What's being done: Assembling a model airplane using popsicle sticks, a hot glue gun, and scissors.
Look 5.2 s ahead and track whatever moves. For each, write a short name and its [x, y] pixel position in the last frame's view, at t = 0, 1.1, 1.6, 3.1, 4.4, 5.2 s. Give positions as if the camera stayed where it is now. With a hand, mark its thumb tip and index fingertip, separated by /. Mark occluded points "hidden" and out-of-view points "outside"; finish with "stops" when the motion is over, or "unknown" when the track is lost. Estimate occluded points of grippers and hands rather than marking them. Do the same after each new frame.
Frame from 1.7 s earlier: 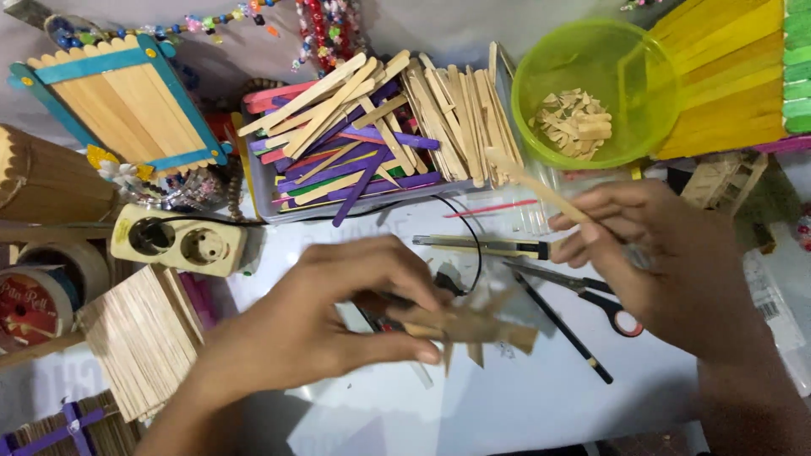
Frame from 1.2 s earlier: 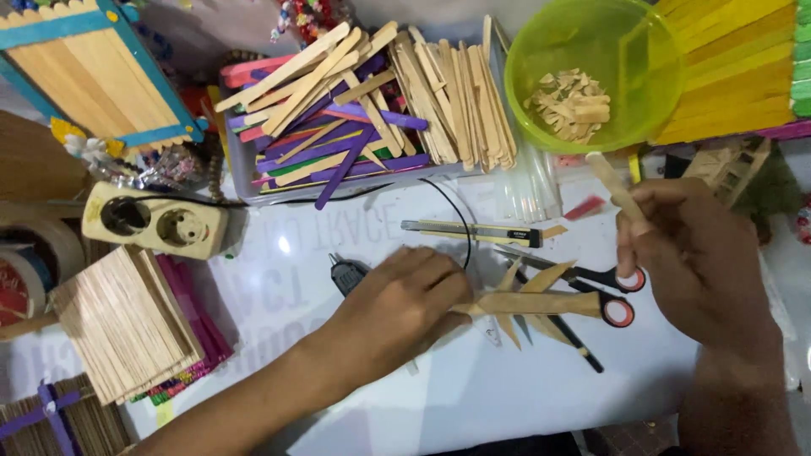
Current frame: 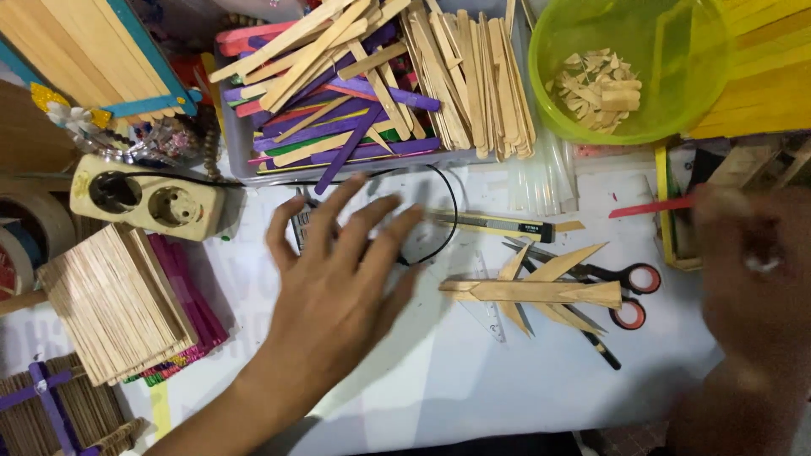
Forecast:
plain wooden popsicle stick: hidden [577, 295] [274, 261] [470, 259] [450, 246] [456, 242]
black scissors with red-lined handles: [598, 277] [598, 277] [598, 277] [585, 313] [513, 299] [514, 291]
red popsicle stick: [653, 206] [492, 214] stops
left hand: [416, 258]/[414, 211] [537, 334]/[542, 252] [135, 174]/[292, 200] [454, 276]/[490, 250] [428, 260]/[475, 228] [431, 250]/[476, 217]
right hand: [716, 190]/[725, 224] [597, 315]/[591, 293] [701, 302]/[691, 277] [556, 371]/[573, 260] [506, 371]/[488, 273] [514, 366]/[502, 268]

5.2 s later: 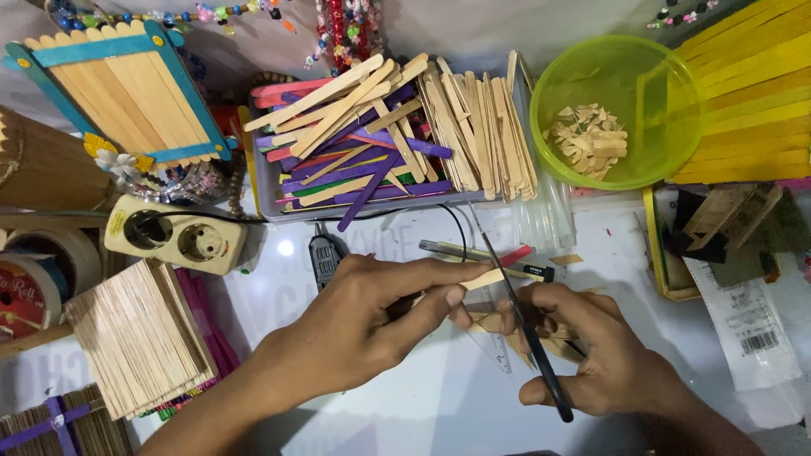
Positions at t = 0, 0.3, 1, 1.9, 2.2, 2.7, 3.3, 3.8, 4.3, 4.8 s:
plain wooden popsicle stick: [474, 282] [476, 276] [506, 261] [518, 265] [518, 265] [522, 266] [525, 256] [520, 260] [524, 263] [479, 310]
black scissors with red-lined handles: [525, 327] [533, 332] [513, 323] [509, 320] [507, 317] [508, 322] [508, 315] [500, 320] [499, 320] [554, 305]
left hand: [452, 290]/[491, 260] [455, 293]/[492, 258] [455, 289]/[486, 289] [454, 291]/[479, 269] [456, 290]/[482, 263] [462, 285]/[483, 271] [457, 284]/[479, 260] [462, 282]/[478, 292] [461, 286]/[480, 295] [463, 308]/[471, 309]
right hand: [526, 398]/[509, 303] [526, 395]/[514, 304] [502, 388]/[490, 305] [504, 387]/[485, 312] [497, 392]/[486, 313] [501, 388]/[483, 315] [501, 379]/[487, 301] [487, 389]/[482, 314] [486, 394]/[483, 317] [508, 354]/[523, 305]

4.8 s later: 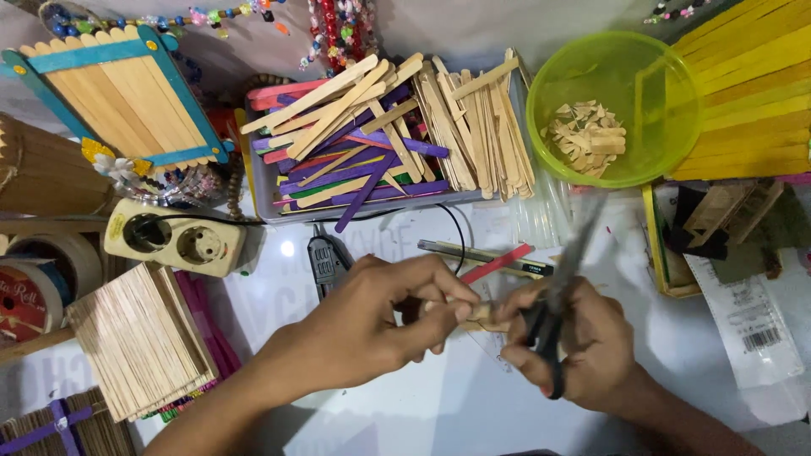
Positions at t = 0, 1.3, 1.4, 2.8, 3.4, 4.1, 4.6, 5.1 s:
plain wooden popsicle stick: [476, 310] [455, 265] [458, 269] [471, 280] [470, 266] [467, 269] [474, 279] [471, 278]
black scissors with red-lined handles: [553, 304] [499, 340] [501, 340] [504, 345] stops
left hand: [460, 308]/[468, 310] [461, 288]/[458, 285] [466, 292]/[458, 293] [470, 297]/[467, 293] [473, 294]/[470, 279] [473, 295]/[469, 301] [475, 304]/[470, 304] [477, 303]/[469, 305]
right hand: [507, 353]/[522, 304] [474, 423]/[486, 338] [473, 420]/[476, 312] [464, 406]/[494, 333] [485, 410]/[501, 351] [476, 415]/[501, 353] [467, 404]/[501, 330] [470, 401]/[498, 332]

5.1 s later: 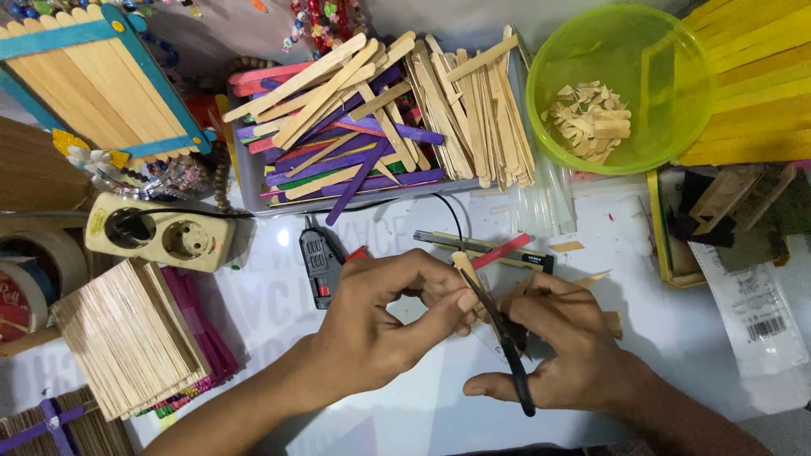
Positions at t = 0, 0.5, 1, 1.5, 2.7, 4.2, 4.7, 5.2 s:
popsicle stick model airplane: [545, 318] [545, 318] [545, 318] [545, 318] [545, 318] [533, 337] [534, 334] [520, 327]
plain wooden popsicle stick: [466, 272] [463, 270] [467, 282] [469, 285] hidden hidden [486, 317] [477, 300]
black scissors with red-lined handles: [506, 336] [504, 331] [505, 334] [506, 329] [528, 361] [649, 247] stops
left hand: [473, 299]/[465, 300] [471, 298]/[467, 301] [478, 307]/[470, 310] [478, 307]/[468, 311] [469, 329]/[514, 298] [445, 320]/[459, 320] [466, 328]/[473, 317] [451, 316]/[465, 307]
right hand: [467, 396]/[495, 326] [465, 391]/[501, 332] [466, 390]/[489, 320] [467, 385]/[497, 328] outside/[482, 338] [500, 344]/[509, 313] [493, 345]/[492, 307] [484, 326]/[491, 305]

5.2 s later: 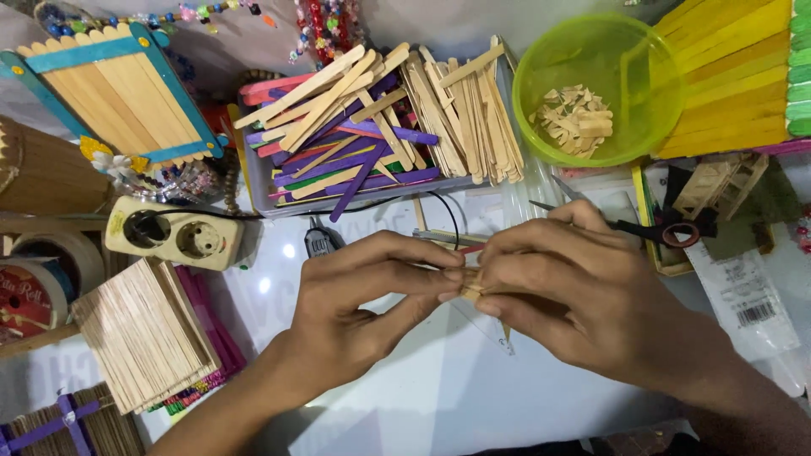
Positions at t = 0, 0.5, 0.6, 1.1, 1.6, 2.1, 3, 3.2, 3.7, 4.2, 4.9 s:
popsicle stick model airplane: [507, 296] [495, 298] [491, 296] [492, 295] [491, 292] [487, 297] [487, 295] [486, 293] [483, 292] [503, 282] [500, 298]
plain wooden popsicle stick: [469, 277] [469, 286] [467, 285] [471, 285] [470, 283] [454, 289] [427, 299] [429, 294] [424, 296] hidden hidden
left hand: [445, 294]/[458, 283] [425, 308]/[455, 294] [413, 311]/[448, 290] [433, 302]/[454, 291] [435, 300]/[453, 285] [413, 321]/[450, 297] [450, 298]/[459, 299] [453, 295]/[462, 288] [453, 292]/[461, 290] [350, 216]/[358, 200] [415, 312]/[468, 303]
right hand: [477, 304]/[483, 284] [480, 323]/[482, 296] [477, 322]/[483, 295] [488, 324]/[492, 292] [490, 309]/[480, 298] [486, 315]/[485, 313] [484, 311]/[475, 306] [484, 305]/[472, 300] [477, 302]/[464, 302] [515, 297]/[498, 294] [503, 323]/[493, 304]

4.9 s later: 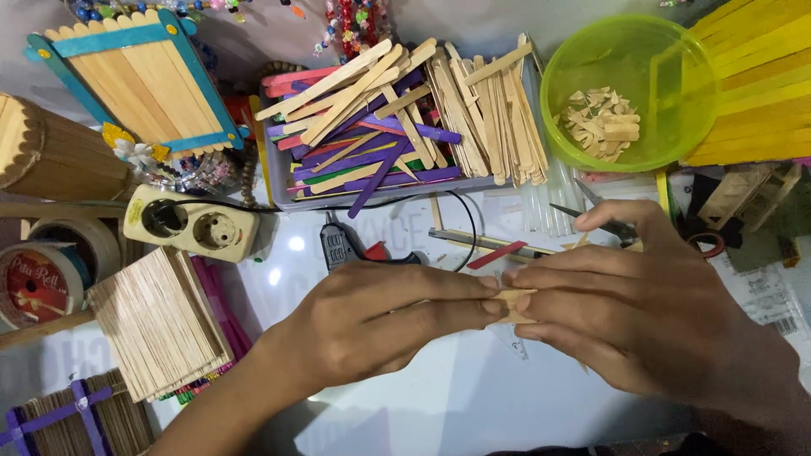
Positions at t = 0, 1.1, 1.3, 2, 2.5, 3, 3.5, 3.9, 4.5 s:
popsicle stick model airplane: [526, 304] [521, 296] [526, 298] [524, 284] [523, 282] [527, 282] [492, 270] [508, 330] [492, 358]
left hand: [441, 316]/[494, 308] [454, 318]/[490, 300] [463, 322]/[469, 266] [462, 288]/[486, 260] [455, 284]/[459, 278] [464, 291]/[463, 237] [468, 270]/[462, 271] [459, 276]/[454, 277] [477, 310]/[471, 308]
right hand: [523, 329]/[513, 309] [510, 315]/[500, 309] [524, 322]/[519, 308] [524, 306]/[499, 292] [518, 296]/[506, 293] [519, 295]/[513, 290] [480, 295]/[482, 278] [531, 299]/[503, 251] [537, 292]/[520, 283]

